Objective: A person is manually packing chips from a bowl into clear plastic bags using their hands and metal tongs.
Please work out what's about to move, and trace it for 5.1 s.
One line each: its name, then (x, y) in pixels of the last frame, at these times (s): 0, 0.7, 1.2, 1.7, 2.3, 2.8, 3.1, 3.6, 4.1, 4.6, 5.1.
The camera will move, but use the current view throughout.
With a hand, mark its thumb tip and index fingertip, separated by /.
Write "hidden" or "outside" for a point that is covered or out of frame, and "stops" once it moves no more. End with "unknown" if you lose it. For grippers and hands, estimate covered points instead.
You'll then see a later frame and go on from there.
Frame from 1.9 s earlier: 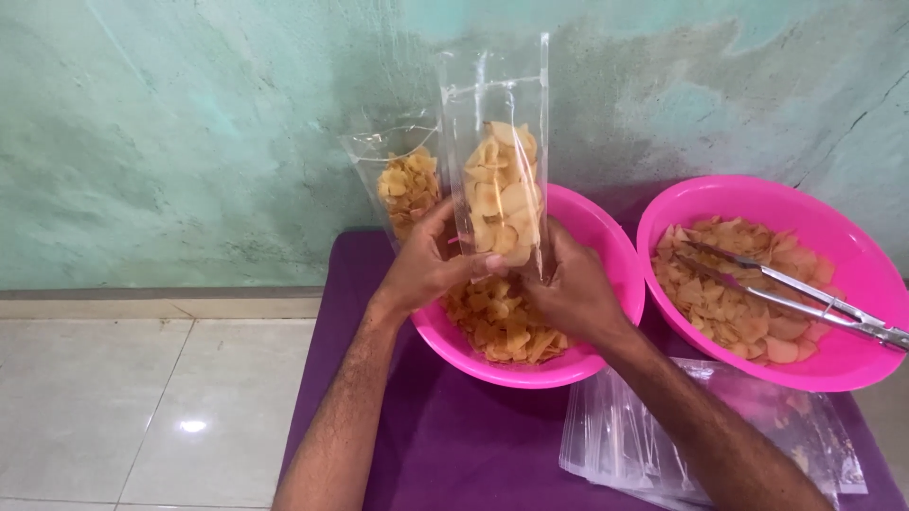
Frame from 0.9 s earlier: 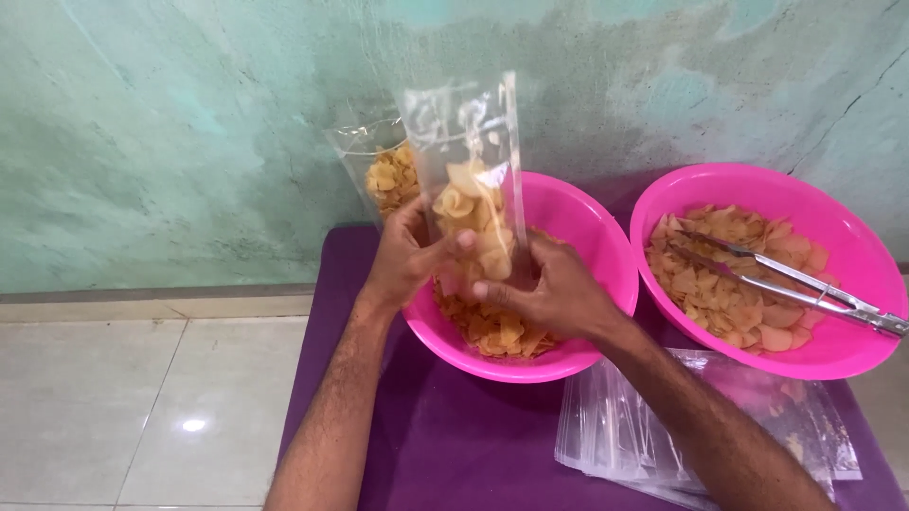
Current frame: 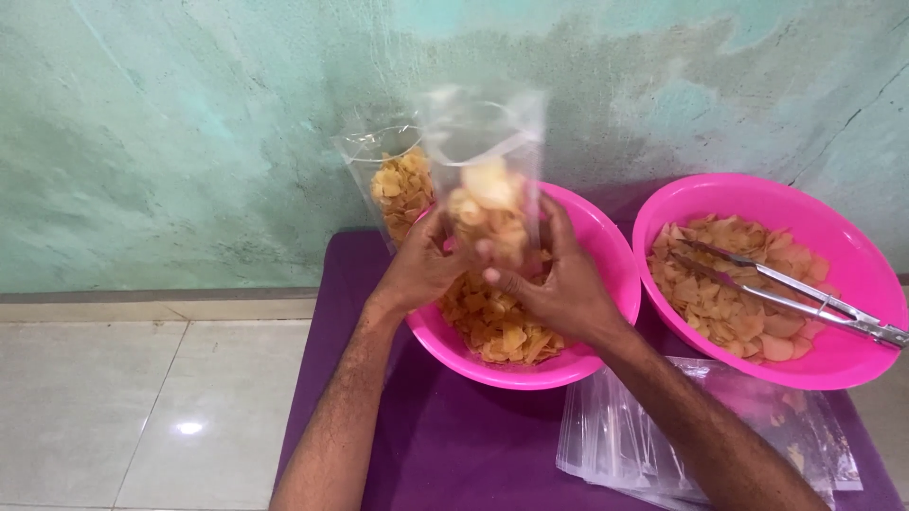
clear plastic bag of chips: (487, 185) (512, 142) (528, 151) (534, 152) (519, 171) (522, 189) (535, 193) (536, 204) stops
metal tongs: (790, 291) (790, 291) (790, 291) (790, 291) (790, 291) (787, 256) (785, 243) (775, 242) (824, 276) (822, 282) (820, 261)
left hand: (491, 249)/(484, 199) (495, 259)/(482, 190) (504, 270)/(496, 192) (475, 238)/(455, 180) (440, 194)/(433, 159) (440, 213)/(425, 162) (461, 223)/(438, 157) (463, 223)/(445, 161) (465, 224)/(440, 159) (468, 225)/(443, 159) (465, 223)/(432, 161)
right hand: (476, 279)/(527, 191) (546, 222)/(536, 190) (546, 219)/(534, 197) (527, 232)/(528, 214) (651, 256)/(645, 219) (799, 284)/(794, 238) (808, 266)/(795, 221) (795, 265)/(781, 229) (865, 314)/(869, 308) (838, 308)/(847, 272) (844, 311)/(845, 259)

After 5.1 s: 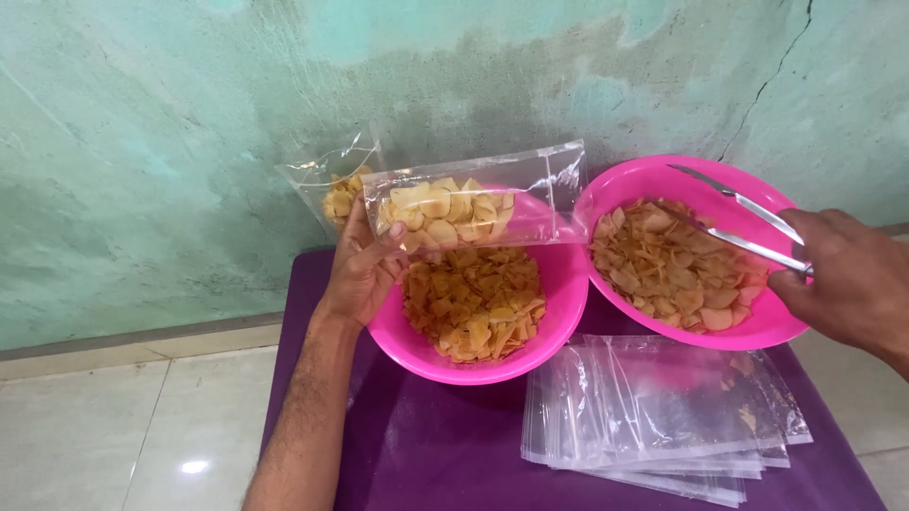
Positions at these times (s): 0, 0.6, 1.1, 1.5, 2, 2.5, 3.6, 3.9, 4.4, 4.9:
clear plastic bag of chips: (476, 203) (472, 199) (475, 199) (473, 201) (474, 201) (473, 198) (480, 202) (492, 219) (468, 188) (472, 192)
metal tongs: (753, 227) (751, 251) (741, 232) (744, 230) (760, 244) (780, 241) (670, 239) (611, 230) (715, 201) (790, 239)
left hand: (406, 229)/(375, 175) (404, 231)/(379, 177) (405, 231)/(376, 176) (406, 230)/(388, 175) (404, 228)/(385, 176) (406, 228)/(391, 181) (408, 230)/(391, 177) (413, 240)/(403, 184) (394, 220)/(385, 185) (400, 223)/(380, 178)
right hand: (782, 272)/(778, 223) (749, 298)/(763, 227) (796, 235)/(785, 225) (763, 252)/(784, 221) (765, 272)/(793, 231) (791, 277)/(821, 242) (698, 270)/(708, 217) (647, 270)/(644, 221) (737, 248)/(746, 179) (802, 263)/(838, 250)

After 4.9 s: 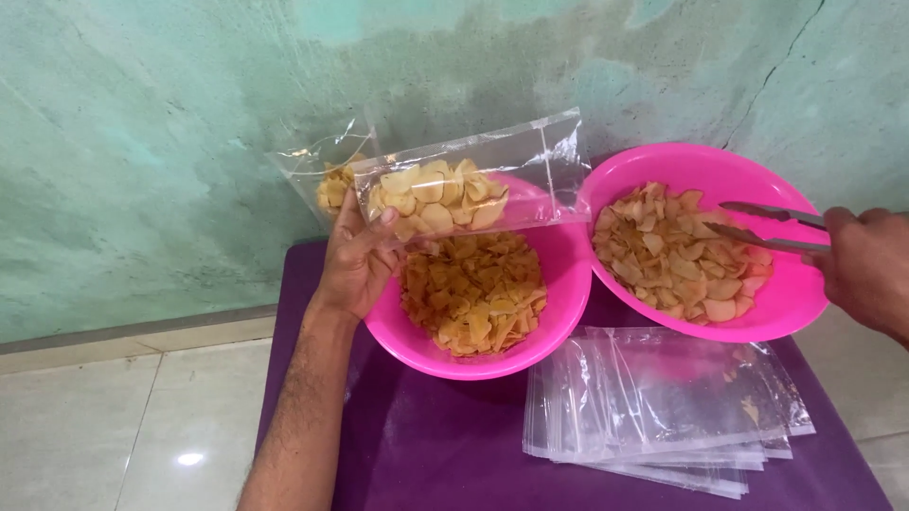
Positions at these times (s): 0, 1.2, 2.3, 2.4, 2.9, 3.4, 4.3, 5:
clear plastic bag of chips: (472, 183) (481, 193) (435, 162) (445, 164) (456, 174) (465, 183) (463, 183) (466, 175)
metal tongs: (793, 231) (646, 227) (785, 234) (780, 234) (747, 201) (752, 217) (670, 194) (707, 247)
left hand: (396, 215)/(375, 168) (399, 220)/(391, 175) (345, 200)/(375, 178) (358, 200)/(383, 184) (370, 206)/(377, 184) (388, 212)/(374, 172) (398, 210)/(379, 175) (395, 208)/(360, 180)
right hand: (803, 256)/(840, 242) (665, 277)/(676, 211) (803, 259)/(808, 233) (796, 259)/(809, 249) (760, 218)/(772, 193) (783, 254)/(770, 238) (688, 239)/(688, 183) (630, 266)/(625, 215)

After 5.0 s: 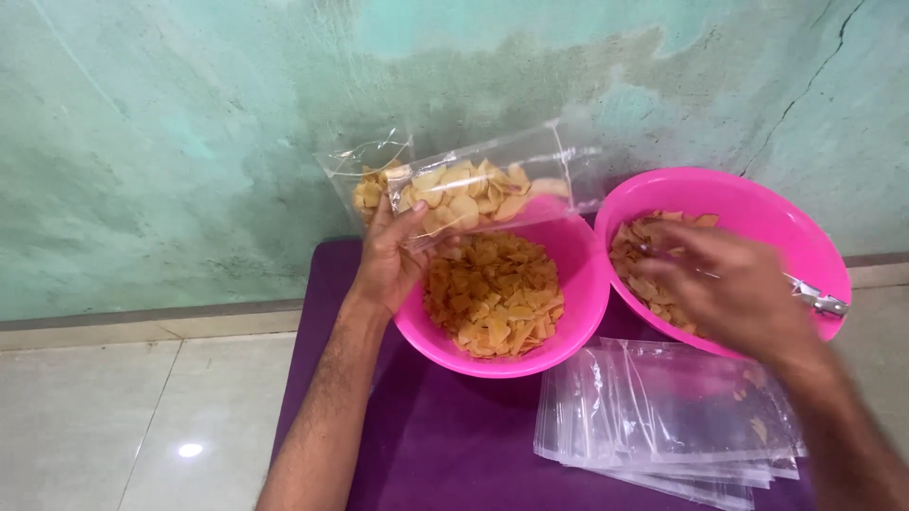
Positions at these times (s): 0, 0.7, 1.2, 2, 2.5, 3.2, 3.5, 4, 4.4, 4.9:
clear plastic bag of chips: (493, 185) (504, 216) (474, 225) (472, 231) (490, 229) (459, 230) (452, 233) stops
left hand: (426, 210)/(391, 183) (491, 270)/(459, 171) (502, 287)/(451, 178) (506, 287)/(464, 184) (502, 298)/(462, 181) (486, 277)/(461, 191) (478, 270)/(457, 196) (467, 238)/(461, 206) (451, 234)/(457, 187) (462, 246)/(459, 199)
right hand: (645, 278)/(642, 230) (470, 277)/(501, 223) (475, 291)/(482, 243) (470, 321)/(477, 268) (484, 305)/(482, 289) (470, 316)/(471, 276) (465, 330)/(464, 281) (467, 317)/(471, 266) (463, 321)/(461, 258) (464, 319)/(471, 276)

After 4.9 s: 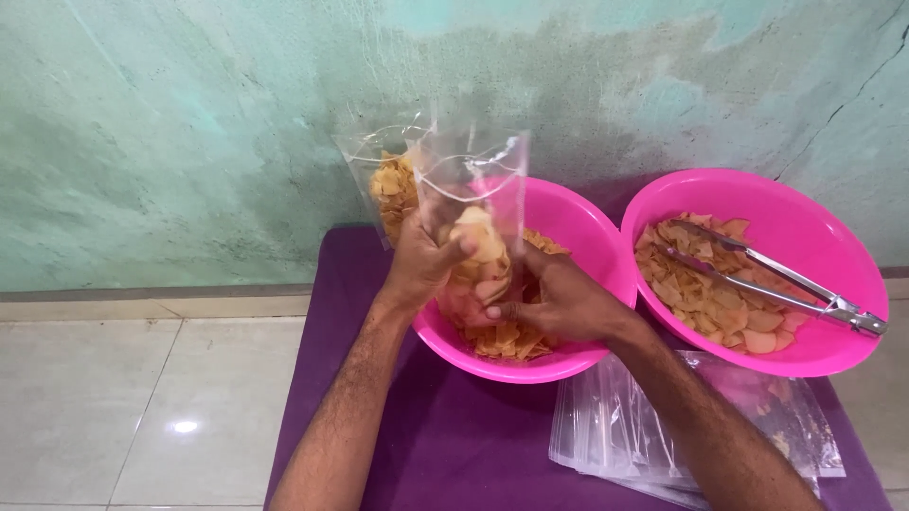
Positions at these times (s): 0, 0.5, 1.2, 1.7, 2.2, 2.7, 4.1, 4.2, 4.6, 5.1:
clear plastic bag of chips: (473, 227) (482, 226) (480, 234) (482, 240) (485, 243) (481, 240) (476, 233) stops
left hand: (492, 243)/(487, 192) (466, 216)/(488, 172) (478, 212)/(479, 200) (488, 268)/(495, 203) (499, 273)/(485, 215) (483, 274)/(494, 211) (488, 267)/(489, 197) (495, 286)/(496, 197) (476, 271)/(494, 197) (492, 275)/(503, 197)

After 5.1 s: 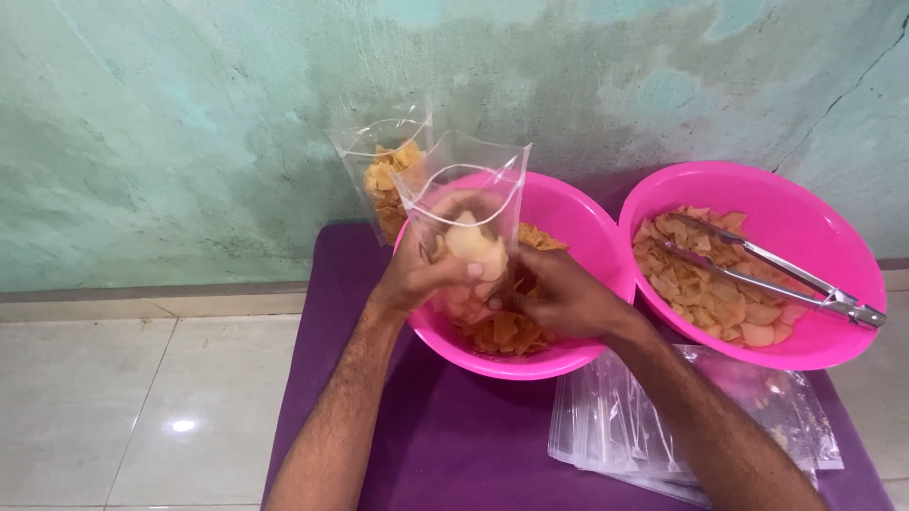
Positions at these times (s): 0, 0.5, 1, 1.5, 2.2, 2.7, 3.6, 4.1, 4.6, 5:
clear plastic bag of chips: (466, 233) (465, 236) (466, 234) (470, 240) (471, 244) (469, 244) (465, 241) (493, 227) (506, 184) (476, 190)
left hand: (488, 271)/(499, 192) (497, 290)/(502, 200) (483, 298)/(493, 200) (467, 292)/(489, 203) (491, 296)/(491, 220) (482, 294)/(487, 219) (474, 293)/(487, 204) (416, 243)/(451, 157) (507, 256)/(495, 182) (519, 272)/(498, 211)
right hand: (485, 306)/(490, 280) (490, 305)/(489, 279) (490, 304)/(487, 276) (490, 306)/(485, 283) (492, 307)/(487, 283) (496, 309)/(491, 287) (492, 307)/(487, 287) (496, 302)/(498, 283) (486, 292)/(516, 199) (486, 291)/(506, 218)

